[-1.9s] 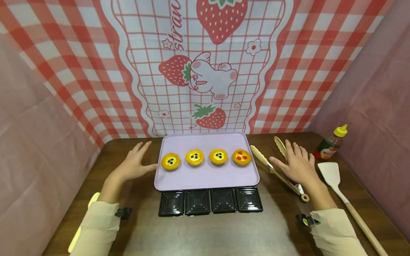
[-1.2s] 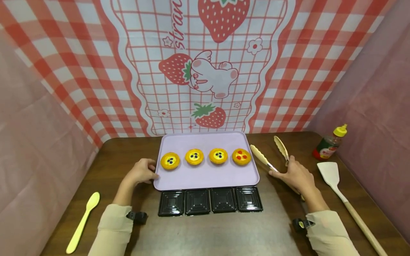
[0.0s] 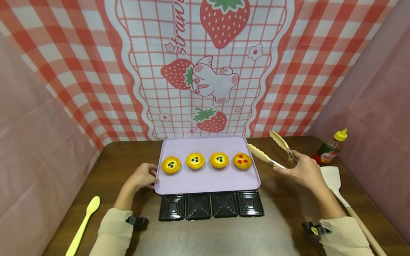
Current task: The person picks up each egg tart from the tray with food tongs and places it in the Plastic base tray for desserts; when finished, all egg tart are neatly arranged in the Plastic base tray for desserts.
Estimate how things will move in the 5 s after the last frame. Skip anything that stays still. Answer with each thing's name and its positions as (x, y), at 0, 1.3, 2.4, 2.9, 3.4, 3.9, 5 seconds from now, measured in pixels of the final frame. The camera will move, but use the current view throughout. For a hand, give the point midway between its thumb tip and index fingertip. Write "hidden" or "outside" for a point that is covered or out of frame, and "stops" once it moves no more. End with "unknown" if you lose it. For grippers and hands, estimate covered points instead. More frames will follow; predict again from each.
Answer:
food tongs with cream tips: (282, 159) (263, 168) (274, 169) (284, 185) (282, 200) (277, 207) (275, 201)
egg tart with strawberries: (242, 161) (242, 160) (249, 161) (255, 175) (254, 192) (250, 201) (250, 201)
right hand: (280, 162) (264, 170) (279, 172) (287, 189) (287, 204) (282, 210) (280, 203)

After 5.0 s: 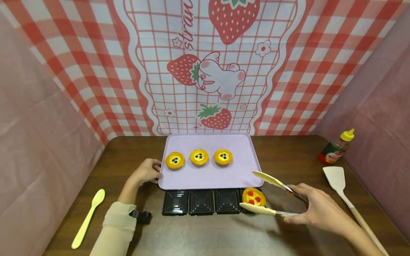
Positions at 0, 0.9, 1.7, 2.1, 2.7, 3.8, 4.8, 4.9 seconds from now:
food tongs with cream tips: (279, 200) (251, 158) (241, 159) (242, 159) (244, 158) (252, 182) (252, 199) (251, 199)
egg tart with blueberries: (224, 157) (224, 157) (224, 157) (223, 156) (224, 156) (227, 180) (227, 198) (226, 198)
right hand: (284, 202) (255, 160) (246, 161) (246, 161) (247, 160) (258, 184) (255, 200) (255, 200)

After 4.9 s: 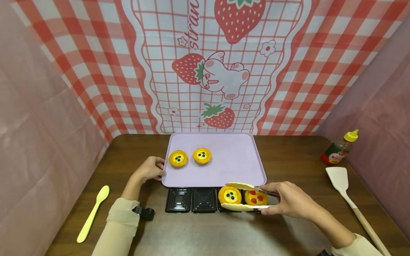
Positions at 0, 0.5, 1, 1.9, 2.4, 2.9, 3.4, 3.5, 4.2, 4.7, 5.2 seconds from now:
food tongs with cream tips: (254, 198) (255, 194) (255, 185) (225, 145) (218, 152) (219, 157) (219, 156) (220, 156) (227, 151) (229, 162) (231, 179)
egg tart with blueberries: (202, 156) (202, 156) (202, 156) (202, 156) (202, 156) (202, 156) (202, 156) (203, 155) (206, 150) (205, 161) (206, 179)
right hand: (258, 199) (260, 195) (260, 187) (228, 148) (221, 154) (222, 158) (222, 158) (223, 157) (230, 154) (232, 165) (236, 180)

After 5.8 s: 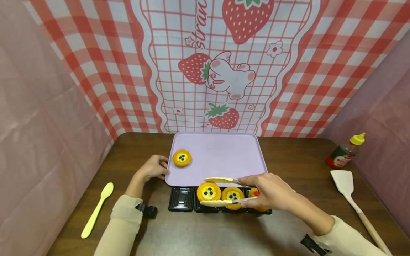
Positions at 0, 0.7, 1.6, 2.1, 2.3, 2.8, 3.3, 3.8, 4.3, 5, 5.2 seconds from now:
food tongs with cream tips: (234, 191) (230, 195) (230, 190) (232, 167) (229, 155) (210, 150) (203, 155) (199, 159) (199, 157) (207, 156) (210, 161)
right hand: (239, 193) (234, 196) (237, 190) (237, 168) (233, 158) (214, 152) (206, 157) (203, 160) (202, 160) (210, 158) (213, 162)

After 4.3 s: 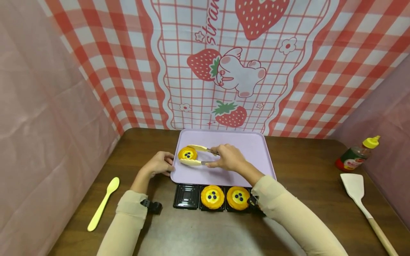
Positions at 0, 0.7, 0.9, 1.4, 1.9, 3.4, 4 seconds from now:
food tongs with cream tips: (206, 156) (214, 155) (217, 160) (214, 181) (211, 189) (255, 160) (300, 160)
egg tart with blueberries: (188, 155) (192, 153) (193, 159) (188, 181) (187, 190) (187, 195) (187, 195)
right hand: (208, 158) (217, 157) (220, 161) (219, 181) (215, 188) (259, 164) (299, 165)

